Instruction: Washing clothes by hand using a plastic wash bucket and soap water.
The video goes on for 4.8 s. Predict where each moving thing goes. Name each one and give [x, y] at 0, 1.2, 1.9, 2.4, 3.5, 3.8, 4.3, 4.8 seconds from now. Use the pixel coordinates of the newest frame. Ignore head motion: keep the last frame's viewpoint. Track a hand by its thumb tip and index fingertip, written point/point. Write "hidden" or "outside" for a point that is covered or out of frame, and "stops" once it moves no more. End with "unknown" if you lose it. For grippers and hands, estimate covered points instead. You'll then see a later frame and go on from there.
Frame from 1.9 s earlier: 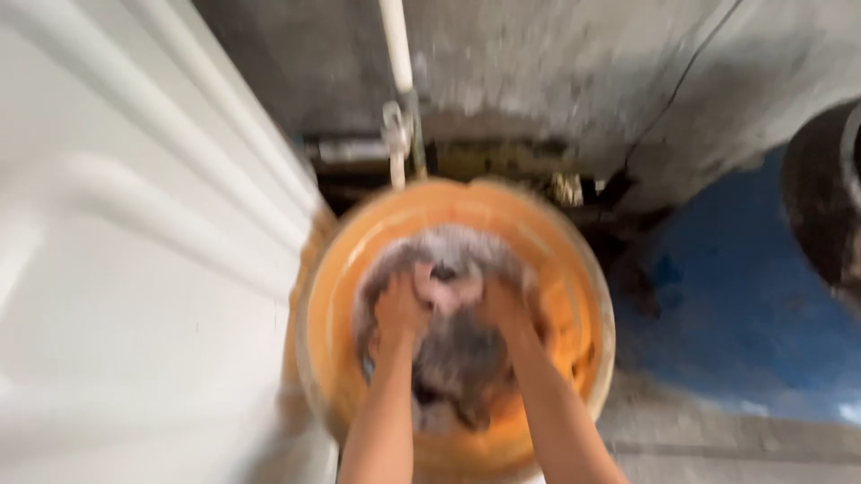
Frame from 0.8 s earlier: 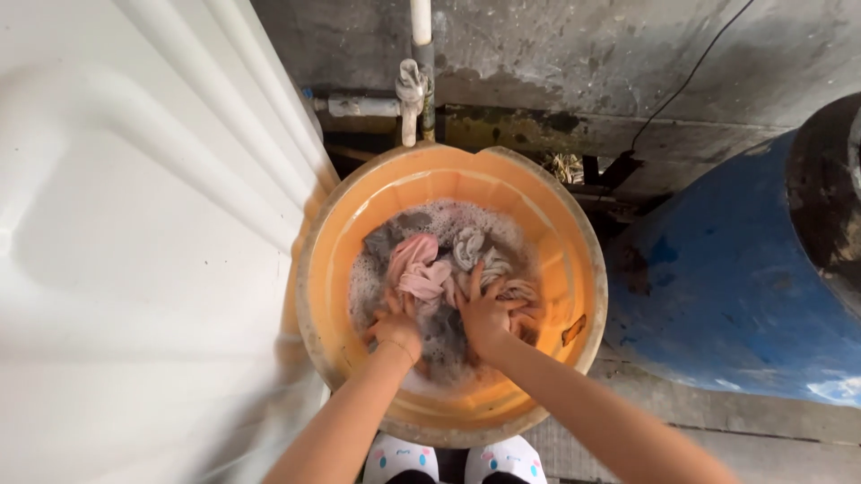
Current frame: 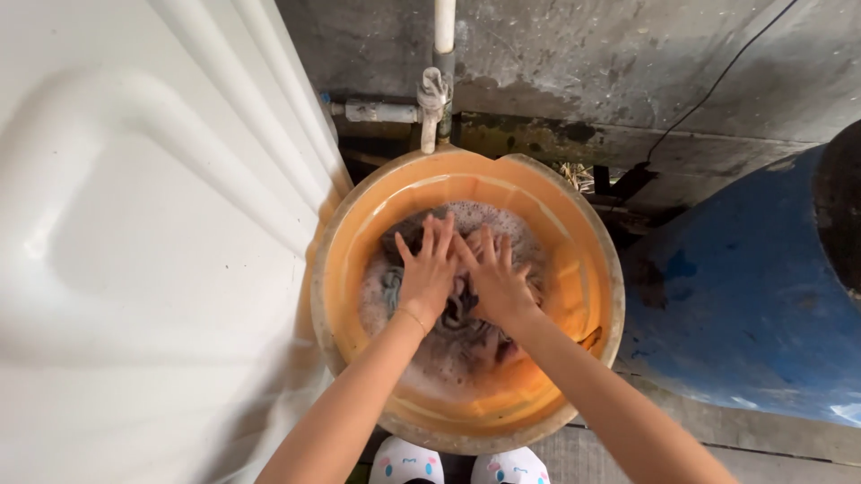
pink garment: [457, 262] [491, 265] [455, 275] [453, 233] [474, 255] [479, 265] hidden hidden
bunch of grey and dark clothes: [451, 309] [462, 312] [461, 330] [441, 329] [454, 312] [442, 320] [411, 419] [411, 419]
left hand: [433, 278]/[455, 239] [454, 259]/[449, 232] [424, 288]/[442, 230] [425, 250]/[439, 223] [426, 274]/[417, 258] [440, 317]/[418, 241] [592, 349]/[590, 348] outside/[630, 411]
right hand: [474, 310]/[459, 232] [502, 279]/[515, 235] [468, 298]/[468, 244] [462, 276]/[468, 252] [478, 301]/[488, 259] [485, 304]/[511, 258] [718, 375]/[719, 372] [615, 440]/[669, 342]

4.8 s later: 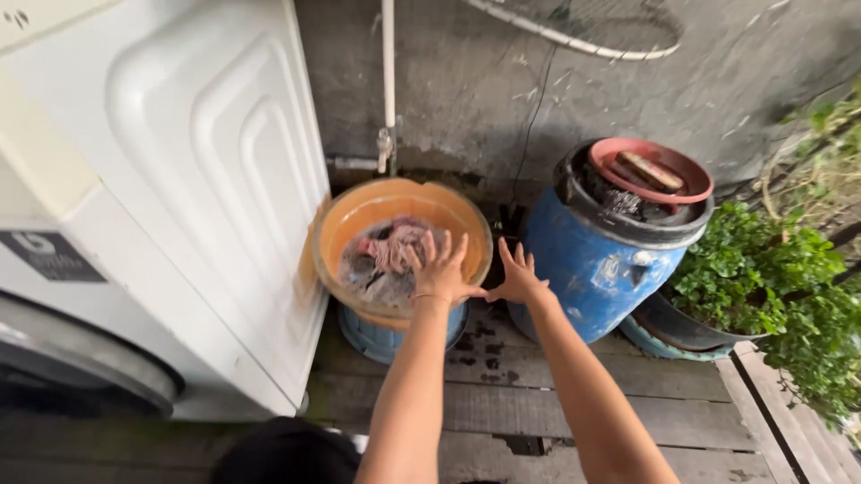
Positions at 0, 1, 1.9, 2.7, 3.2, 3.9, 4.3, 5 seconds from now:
orange plastic wash basin: [401, 251] [420, 277] outside [563, 394] stops
blue plastic basin: [385, 336] [385, 336] [385, 336] [385, 336] [395, 283] [397, 258] [412, 298] [395, 260]
left hand: [485, 296]/[463, 233] [371, 303]/[330, 297] [501, 463]/[495, 440] [473, 396]/[470, 384] [383, 375]/[384, 368] [389, 335]/[377, 306] [367, 324]/[358, 320] [391, 314]/[380, 290]
right hand: [486, 296]/[503, 240] [483, 322]/[483, 325] outside [533, 423]/[527, 418] [429, 346]/[427, 362] [445, 299]/[448, 307] [384, 249]/[400, 243] [384, 142]/[387, 139]

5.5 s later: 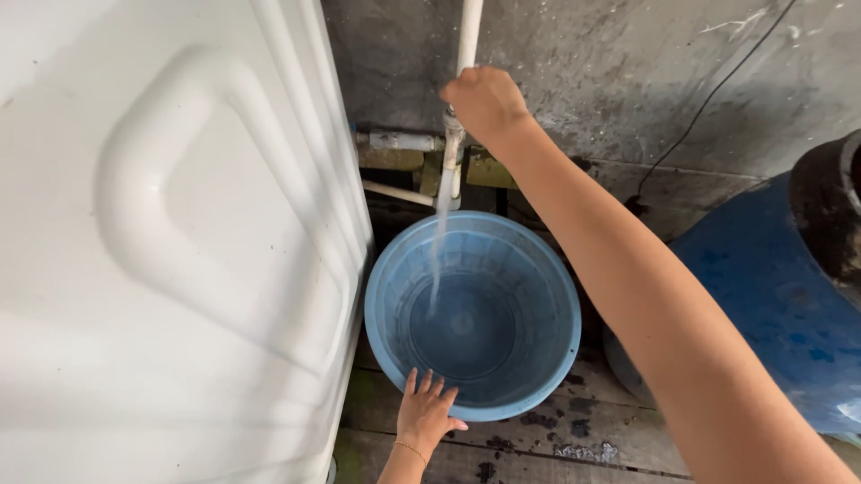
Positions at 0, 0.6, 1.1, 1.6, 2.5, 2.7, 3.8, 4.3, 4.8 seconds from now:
white plastic tap handle: [457, 97] [470, 116] stops
left hand: [468, 430]/[454, 389] [474, 447]/[456, 391] [489, 461]/[465, 385] outside outside outside outside outside outside
right hand: [472, 101]/[458, 98] [440, 265]/[431, 272] outside/[640, 453] outside outside outside outside outside outside

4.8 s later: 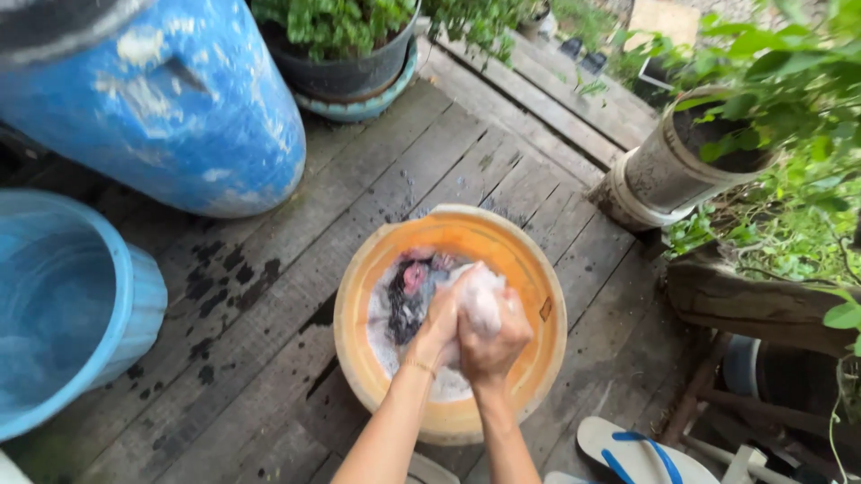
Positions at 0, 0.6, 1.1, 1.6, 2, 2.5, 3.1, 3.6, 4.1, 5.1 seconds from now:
pink garment: [479, 304] [470, 305] [482, 302] [369, 365] outside [40, 377] [22, 365] [52, 337] [8, 331] [63, 334]
left hand: [474, 268]/[489, 278] [459, 267]/[480, 284] [486, 262]/[505, 268] [235, 261]/[269, 264] outside/[12, 306] [55, 391]/[35, 382] [79, 369]/[55, 364] [33, 399]/[46, 400] [24, 398]/[27, 394] [6, 404]/outside
right hand: [459, 305]/[481, 294] [454, 330]/[502, 267] [482, 291]/[491, 283] [404, 353]/[401, 319] [101, 281]/[96, 304] [96, 352]/[73, 317] [97, 358]/[87, 335] [69, 362]/[91, 349] [56, 365]/[39, 333] [107, 376]/[92, 359]

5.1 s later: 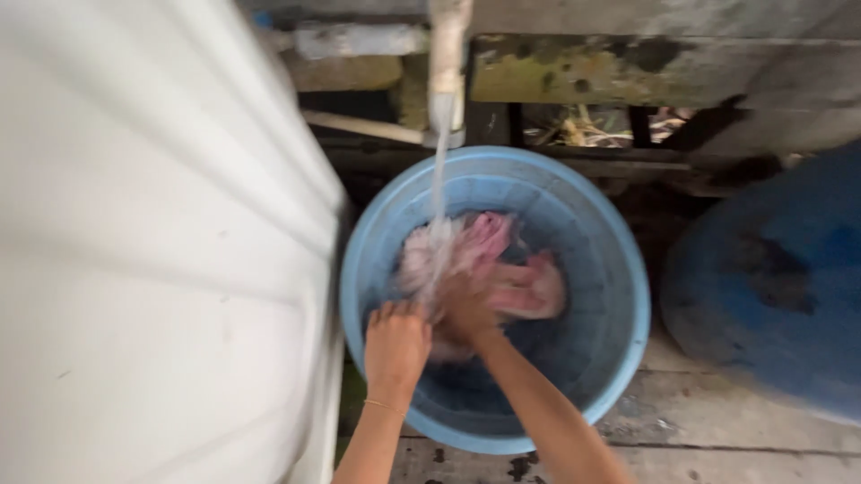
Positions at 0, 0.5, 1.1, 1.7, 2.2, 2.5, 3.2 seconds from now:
pink garment: [478, 276] [436, 301] [453, 307] [451, 296] [464, 270] [475, 288] [448, 284]
left hand: [425, 327]/[419, 313] [433, 282]/[419, 268] [444, 323]/[431, 281] [408, 317]/[402, 312] [416, 314]/[409, 317] stops
right hand: [441, 319]/[444, 291] [458, 321]/[455, 294] [467, 319]/[451, 277] [458, 293]/[463, 266] [440, 290]/[455, 239] [449, 287]/[468, 245] [439, 311]/[443, 256]

